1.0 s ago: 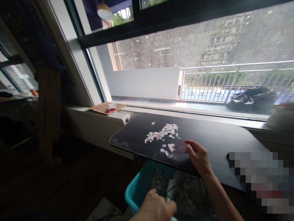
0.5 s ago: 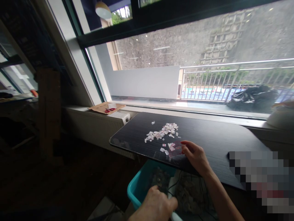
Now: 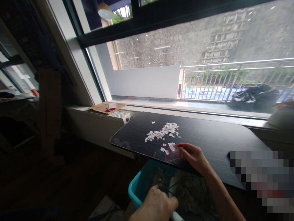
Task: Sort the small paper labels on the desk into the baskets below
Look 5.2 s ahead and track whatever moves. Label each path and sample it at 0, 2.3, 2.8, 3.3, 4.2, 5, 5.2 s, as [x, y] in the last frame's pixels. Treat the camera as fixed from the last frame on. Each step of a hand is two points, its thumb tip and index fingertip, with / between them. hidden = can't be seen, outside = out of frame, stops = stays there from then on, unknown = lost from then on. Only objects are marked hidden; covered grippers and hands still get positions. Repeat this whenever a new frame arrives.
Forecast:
pink transparent protractor: [172, 153] [180, 148] [181, 153] [174, 145] [174, 157] [177, 147] [181, 142]
teal plastic basket: [153, 184] hidden [131, 187] [129, 187] [126, 188] stops
white striped fabric basket: [192, 198] hidden [171, 191] [169, 190] [165, 187] stops
white rectangular paper label: [172, 148] [172, 148] [176, 165] hidden hidden hidden hidden
small pinkish paper label: hidden [170, 145] [170, 145] [170, 145] [171, 169] hidden hidden
right hand: [180, 149]/[177, 147] [188, 146]/[185, 142] [188, 147]/[184, 145] [182, 147]/[179, 142] [180, 151]/[177, 150] [184, 145]/[182, 142] [187, 144]/[185, 140]

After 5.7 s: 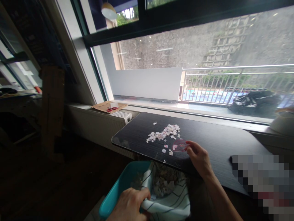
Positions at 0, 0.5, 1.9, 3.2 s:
pink transparent protractor: [180, 147] [177, 156] [176, 157] [179, 144]
small white paper label: [171, 153] [168, 165] hidden hidden
right hand: [188, 147]/[185, 143] [185, 151]/[180, 148] [182, 151]/[179, 150] [185, 147]/[184, 145]

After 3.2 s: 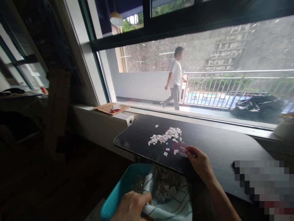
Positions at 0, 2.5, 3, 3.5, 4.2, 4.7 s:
pink transparent protractor: [181, 147] [180, 151] [174, 150] [178, 152] [177, 156] [176, 159]
small square paper label: [165, 153] [165, 153] [165, 153] [165, 153] [167, 163] [165, 165]
small white paper label: [175, 152] [171, 152] [171, 153] [172, 153] [169, 162] [167, 167]
right hand: [187, 150]/[186, 149] [187, 152]/[185, 149] [181, 152]/[179, 150] [184, 151]/[182, 149] [186, 154]/[182, 152] [184, 155]/[180, 155]

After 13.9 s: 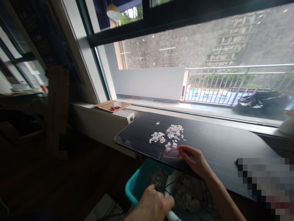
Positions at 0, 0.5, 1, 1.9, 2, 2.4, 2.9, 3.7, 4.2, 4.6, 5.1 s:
pink transparent protractor: [171, 152] [178, 145] [178, 145] [176, 149] [176, 149] [175, 151] [172, 154] [177, 148] [174, 150] [168, 147] [163, 155]
teal plastic basket: [148, 182] [144, 181] [141, 180] [147, 181] [147, 181] [149, 181] [150, 179] [140, 177] [147, 178] [149, 177] [149, 177]
white striped fabric basket: [189, 196] [185, 195] [180, 193] [182, 191] [183, 191] [184, 190] [186, 191] [180, 192] [187, 193] stops
right hand: [180, 151]/[177, 149] [185, 147]/[184, 143] [185, 147]/[183, 144] [183, 150]/[182, 149] [183, 151]/[182, 149] [182, 152]/[180, 151] [179, 154]/[178, 152] [184, 149]/[182, 146] [181, 152]/[178, 149] [174, 150]/[171, 148] [170, 154]/[166, 153]

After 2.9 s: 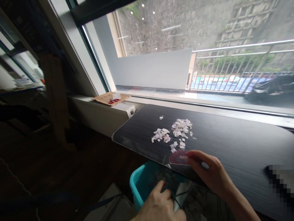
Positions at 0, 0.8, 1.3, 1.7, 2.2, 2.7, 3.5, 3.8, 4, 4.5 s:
pink transparent protractor: [180, 158] [185, 149] [182, 152] [174, 149] [168, 159] [186, 146] [185, 144] [187, 147] [187, 148] [185, 148]
teal plastic basket: [153, 185] [141, 184] [149, 184] [151, 185] [152, 185] [142, 183] [139, 183] stops
white striped fabric basket: [198, 203] [190, 203] [198, 206] [201, 207] [201, 207] [190, 201] [186, 199] stops
left hand: [178, 215]/[174, 216] [162, 208]/[161, 210] [171, 214]/[169, 212] [175, 218]/[172, 213] [174, 217]/[172, 213] [164, 207]/[160, 209] [159, 207]/[155, 209] stops
right hand: [189, 158]/[186, 155] [195, 151]/[191, 147] [191, 155]/[187, 150] [183, 153]/[178, 150] [177, 159]/[172, 156] [195, 148]/[192, 144] [194, 148]/[190, 143] [195, 149]/[191, 145] stops

